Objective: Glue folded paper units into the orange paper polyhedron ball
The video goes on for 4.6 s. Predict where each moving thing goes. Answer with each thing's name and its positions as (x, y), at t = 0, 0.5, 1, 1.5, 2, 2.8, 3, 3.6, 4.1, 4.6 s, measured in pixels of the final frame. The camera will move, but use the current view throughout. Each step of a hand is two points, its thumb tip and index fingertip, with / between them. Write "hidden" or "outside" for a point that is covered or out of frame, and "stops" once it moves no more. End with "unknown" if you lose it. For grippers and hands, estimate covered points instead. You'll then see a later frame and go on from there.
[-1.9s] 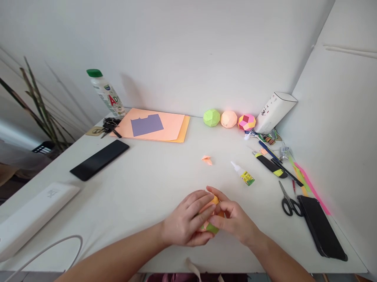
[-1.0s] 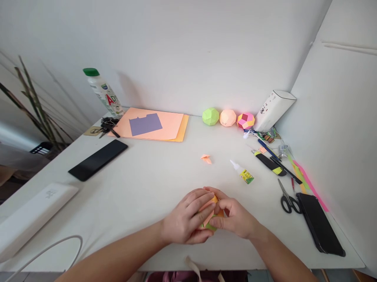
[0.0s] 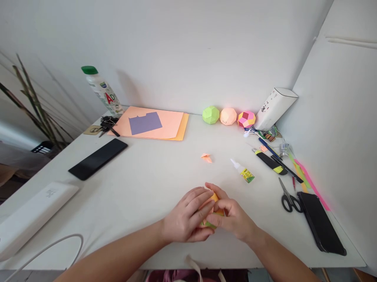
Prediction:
left hand: (213, 232)/(218, 205) (215, 236)/(220, 206) (216, 237)/(214, 194) (217, 235)/(212, 190) (219, 234)/(209, 187) (219, 238)/(210, 188) (215, 238)/(213, 193) (206, 211)/(207, 221) (207, 212)/(210, 222) (206, 211)/(215, 219)
right hand: (206, 217)/(207, 220) (202, 226)/(202, 220) (208, 212)/(215, 221) (207, 212)/(218, 221) (206, 215)/(219, 221) (207, 218)/(210, 219) (210, 214)/(210, 218) (209, 217)/(207, 225) (209, 214)/(206, 226) (209, 214)/(210, 220)

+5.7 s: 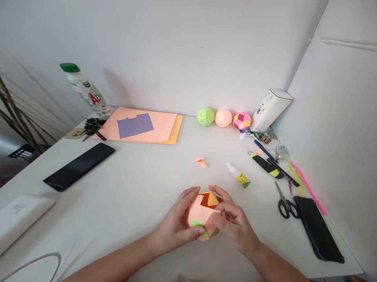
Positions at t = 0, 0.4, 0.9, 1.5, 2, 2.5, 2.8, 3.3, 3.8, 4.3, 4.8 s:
orange, peach and green paper polyhedron ball: (204, 215) (204, 212) (204, 210) (207, 210) (207, 211) (211, 211) (213, 208) (208, 212) (208, 214) (204, 213) (202, 220)
left hand: (203, 229)/(201, 189) (206, 240)/(199, 189) (209, 237)/(203, 197) (210, 232)/(206, 199) (210, 238)/(199, 189) (202, 227)/(204, 194) (203, 221)/(211, 203) (200, 224)/(211, 217) (200, 226)/(210, 222) (202, 229)/(201, 191) (197, 243)/(204, 188)
right hand: (212, 213)/(212, 222) (213, 208)/(210, 220) (198, 228)/(197, 206) (199, 224)/(204, 219) (204, 223)/(218, 234) (211, 212)/(218, 228) (216, 200)/(214, 212) (208, 218)/(204, 213) (208, 220)/(203, 216) (214, 210)/(203, 213) (213, 224)/(206, 217)

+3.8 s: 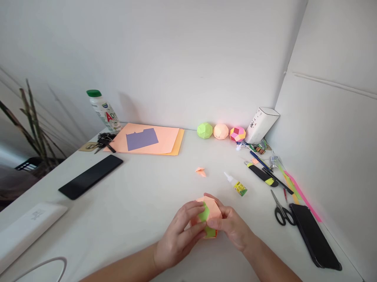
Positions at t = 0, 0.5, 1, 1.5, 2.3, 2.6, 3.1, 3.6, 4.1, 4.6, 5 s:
orange, peach and green paper polyhedron ball: (207, 217) (203, 216) (202, 222) (203, 216) (206, 216) (205, 216) (201, 213) (201, 212) (202, 213) (205, 215) (201, 214)
left hand: (200, 229)/(209, 224) (202, 232)/(201, 197) (198, 242)/(203, 194) (203, 242)/(200, 194) (208, 243)/(199, 201) (202, 251)/(203, 198) (200, 230)/(201, 194) (203, 232)/(198, 193) (204, 234)/(199, 192) (203, 238)/(201, 198) (202, 238)/(200, 193)
right hand: (207, 222)/(203, 220) (212, 212)/(203, 217) (212, 225)/(205, 220) (215, 217)/(211, 217) (206, 224)/(210, 232) (213, 226)/(212, 237) (217, 223)/(210, 230) (221, 209)/(215, 205) (221, 205)/(216, 204) (220, 210)/(214, 210) (221, 207)/(216, 204)

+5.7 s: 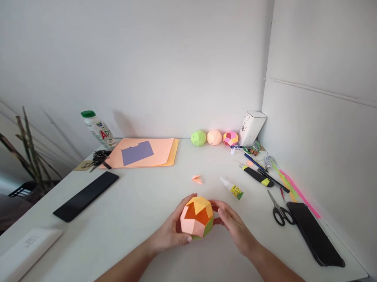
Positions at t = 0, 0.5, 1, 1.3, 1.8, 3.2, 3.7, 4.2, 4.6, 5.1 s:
left hand: (191, 238)/(196, 195) (193, 241)/(193, 195) (195, 233)/(194, 194) (182, 207)/(189, 195) (177, 194)/(180, 204) (179, 197)/(179, 207) (178, 200)/(178, 209) (178, 199)/(179, 208) (180, 199)/(178, 210) (182, 200)/(171, 209)
right hand: (218, 205)/(207, 200) (217, 209)/(208, 201) (220, 204)/(212, 200) (220, 204)/(212, 202) (220, 203)/(213, 205) (218, 205)/(212, 210) (219, 212)/(211, 211) (224, 254)/(222, 263) (220, 242)/(222, 255) (218, 207)/(214, 215)

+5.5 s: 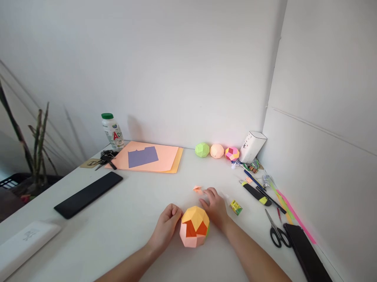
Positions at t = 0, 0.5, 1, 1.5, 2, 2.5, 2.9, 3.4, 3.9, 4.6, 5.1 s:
small glue bottle with yellow-green label: (234, 205) (234, 205) (234, 205) (234, 205) (234, 205) (234, 205) (234, 205) (229, 196) (225, 187) (213, 180) (207, 182)
left hand: (185, 209)/(173, 218) (185, 209)/(173, 218) (183, 208)/(170, 218) (183, 208)/(170, 217) (192, 196)/(186, 203) (196, 193)/(194, 196) (198, 190)/(193, 197) (198, 194)/(196, 198) (200, 197)/(199, 200) (201, 198)/(202, 202) (201, 198)/(202, 202)
right hand: (204, 199)/(202, 194) (204, 191)/(201, 193) (205, 194)/(204, 195) (205, 194)/(202, 196) (203, 191)/(199, 191) (200, 194)/(196, 196) (200, 195)/(197, 197) (214, 192)/(208, 191) (225, 192)/(222, 186) (214, 178)/(217, 180) (206, 182)/(213, 182)

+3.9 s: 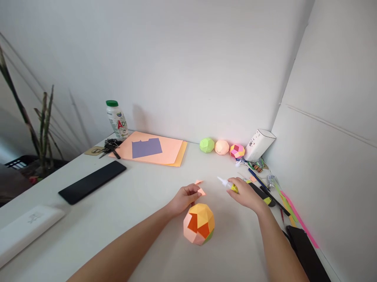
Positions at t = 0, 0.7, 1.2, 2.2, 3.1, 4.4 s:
small glue bottle with yellow-green label: (230, 186) (221, 178) (215, 180) (214, 181) stops
right hand: (228, 190)/(226, 184) (219, 176)/(223, 177) (211, 179)/(218, 179) (209, 180)/(218, 182) stops

